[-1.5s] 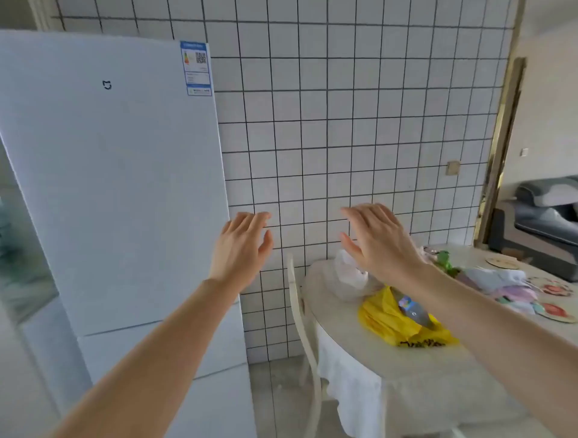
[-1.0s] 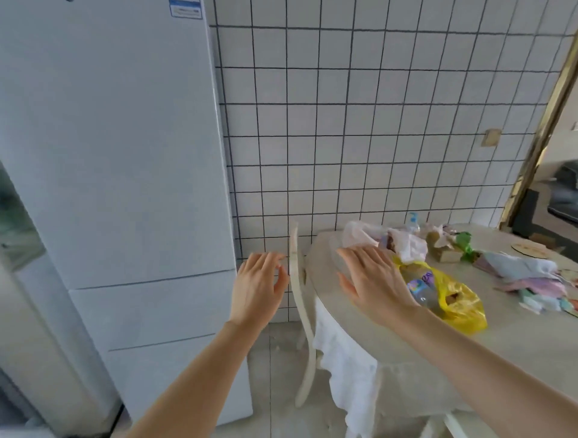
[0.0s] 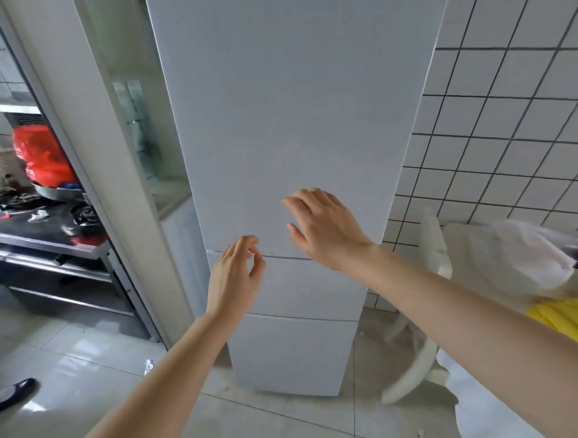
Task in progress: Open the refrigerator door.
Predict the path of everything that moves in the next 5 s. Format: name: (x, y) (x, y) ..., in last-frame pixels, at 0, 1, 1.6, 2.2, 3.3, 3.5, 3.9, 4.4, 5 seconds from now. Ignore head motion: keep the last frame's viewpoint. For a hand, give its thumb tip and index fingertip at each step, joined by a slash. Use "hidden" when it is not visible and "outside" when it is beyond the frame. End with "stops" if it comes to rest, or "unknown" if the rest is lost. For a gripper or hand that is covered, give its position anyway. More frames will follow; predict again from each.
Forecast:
white upper refrigerator door: (294, 113) (294, 113) (291, 82) (269, 100) (321, 167) (400, 196) (494, 213) (526, 201) (568, 212)
left hand: (258, 255)/(257, 242) (202, 150)/(189, 143) (196, 152)/(187, 141) (183, 170)/(176, 158) (230, 289)/(235, 227) (348, 398)/(311, 275) outside/(509, 329) outside outside
right hand: (295, 224)/(293, 203) (196, 119)/(181, 103) (196, 130)/(190, 118) (174, 127)/(167, 124) (226, 261)/(271, 222) (351, 331)/(388, 277) outside outside outside

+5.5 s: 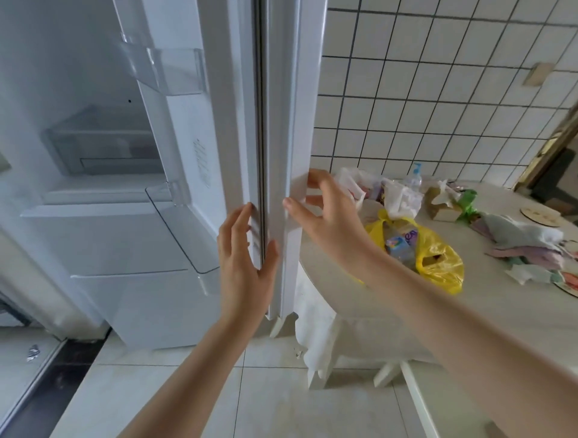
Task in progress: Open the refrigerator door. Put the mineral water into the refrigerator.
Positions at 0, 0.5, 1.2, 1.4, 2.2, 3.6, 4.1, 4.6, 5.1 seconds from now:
white upper refrigerator door: (235, 135) (179, 273) stops
blue-capped water bottle: (398, 247) (398, 247) (398, 247) (398, 247) (398, 247) (397, 239) (397, 244) (406, 235) (427, 258)
blue-capped water bottle: (411, 238) (411, 238) (411, 238) (411, 238) (411, 238) (410, 237) (415, 244) (426, 238) (457, 259)
left hand: (271, 239)/(251, 204) (296, 262)/(305, 252) (414, 300)/(418, 293) (433, 292)/(432, 282) (401, 234)/(392, 225) (411, 244)/(377, 231) (409, 245)/(389, 240) (413, 238)/(406, 232) (443, 254)/(418, 253)
right hand: (285, 198)/(292, 180) (359, 240)/(357, 222) (464, 280)/(457, 273) (469, 268)/(461, 261) (411, 227)/(415, 220) (407, 232)/(413, 223) (406, 240)/(413, 233) (418, 236)/(427, 229) (450, 260)/(453, 250)

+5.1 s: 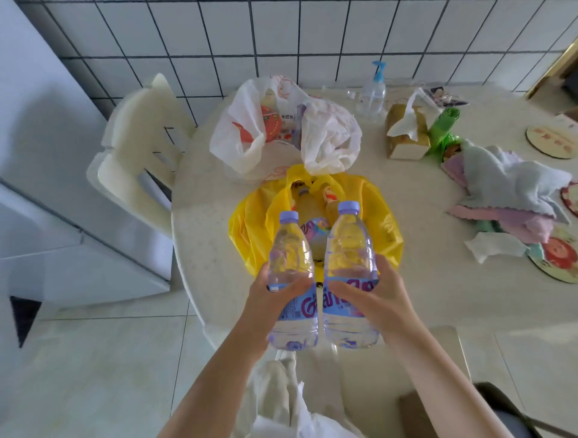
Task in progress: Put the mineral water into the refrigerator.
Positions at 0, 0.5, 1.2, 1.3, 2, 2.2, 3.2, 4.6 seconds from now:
blue-capped water bottle: (292, 284) outside outside outside outside outside outside outside
blue-capped water bottle: (350, 278) (324, 411) outside outside outside outside outside outside
left hand: (314, 282)/(297, 260) outside/(242, 430) outside outside outside outside outside outside
right hand: (329, 288)/(347, 262) outside/(319, 389) outside outside outside outside outside outside

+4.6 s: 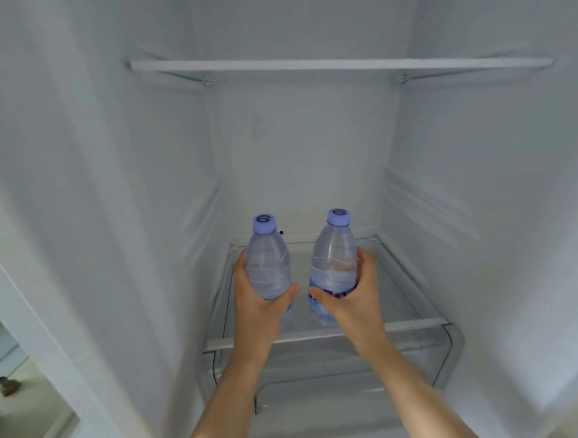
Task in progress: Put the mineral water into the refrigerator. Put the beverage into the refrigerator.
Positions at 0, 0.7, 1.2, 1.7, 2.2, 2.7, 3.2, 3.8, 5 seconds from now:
blue-capped water bottle: (269, 271) (264, 243) (248, 218) (245, 218) (245, 217) (232, 239) hidden hidden hidden
blue-capped water bottle: (333, 268) (315, 245) (288, 220) (281, 219) (284, 218) (284, 218) (284, 218) hidden hidden
left hand: (301, 288)/(261, 250) (287, 268)/(256, 232) (268, 239)/(240, 212) (265, 237)/(236, 217) (253, 257)/(241, 236) (281, 351)/(291, 335) outside unknown
right hand: (312, 293)/(342, 251) (298, 268)/(317, 236) (277, 238)/(292, 213) (268, 235)/(282, 210) (280, 254)/(298, 233) (337, 353)/(340, 330) unknown

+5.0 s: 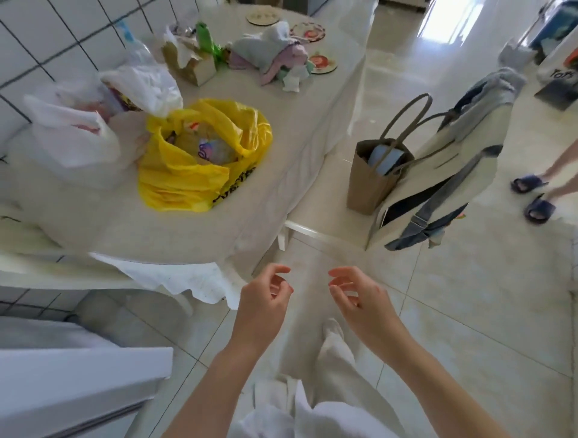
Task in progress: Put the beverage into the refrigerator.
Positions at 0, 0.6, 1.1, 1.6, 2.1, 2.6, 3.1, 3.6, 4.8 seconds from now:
blue-capped water bottle: (208, 146) (208, 146) (208, 146) (208, 146) (208, 146) (201, 149) (205, 150) (204, 110) (312, 170)
white-capped bottle with red and white label: hidden hidden (181, 143) (181, 143) (181, 143) (180, 149) (179, 148) (174, 112) (303, 191)
left hand: (285, 281)/(293, 271) (290, 181)/(291, 173) (213, 146)/(204, 138) (202, 156)/(174, 158) (202, 156)/(165, 167) (206, 164)/(170, 171) (201, 157)/(169, 172) (193, 130)/(171, 135) (308, 193)/(298, 207)
right hand: (333, 285)/(329, 273) (307, 154)/(299, 150) (228, 130)/(223, 124) (202, 138)/(189, 118) (217, 167)/(209, 147) (212, 158)/(197, 131) (209, 158)/(203, 139) (203, 119)/(204, 105) (319, 180)/(301, 178)

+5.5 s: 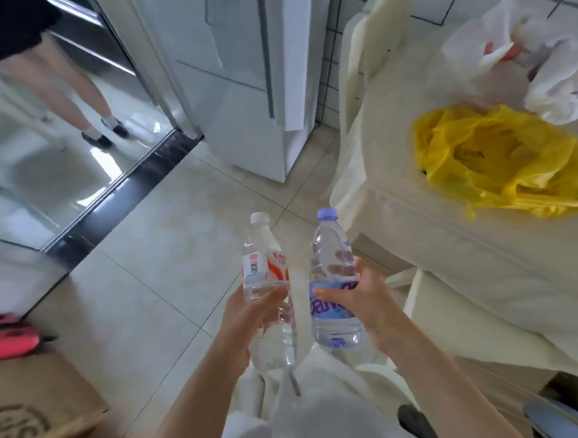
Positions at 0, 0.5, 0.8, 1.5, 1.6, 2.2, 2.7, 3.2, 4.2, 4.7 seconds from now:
blue-capped water bottle: (333, 282) (138, 304) (103, 269) (108, 106) (112, 95) (118, 5) outside outside outside outside
white-capped bottle with red and white label: (268, 292) (59, 332) (30, 302) (61, 123) (65, 108) (93, 8) outside outside outside outside
left hand: (291, 293)/(285, 286) (82, 329)/(81, 322) (55, 296)/(53, 295) (78, 123)/(76, 122) (82, 108)/(80, 109) (104, 13)/(109, 17) outside outside outside outside
right hand: (309, 294)/(329, 267) (115, 319)/(149, 285) (82, 285)/(113, 255) (90, 115)/(117, 102) (93, 101)/(123, 94) (107, 12)/(131, 5) outside outside outside outside

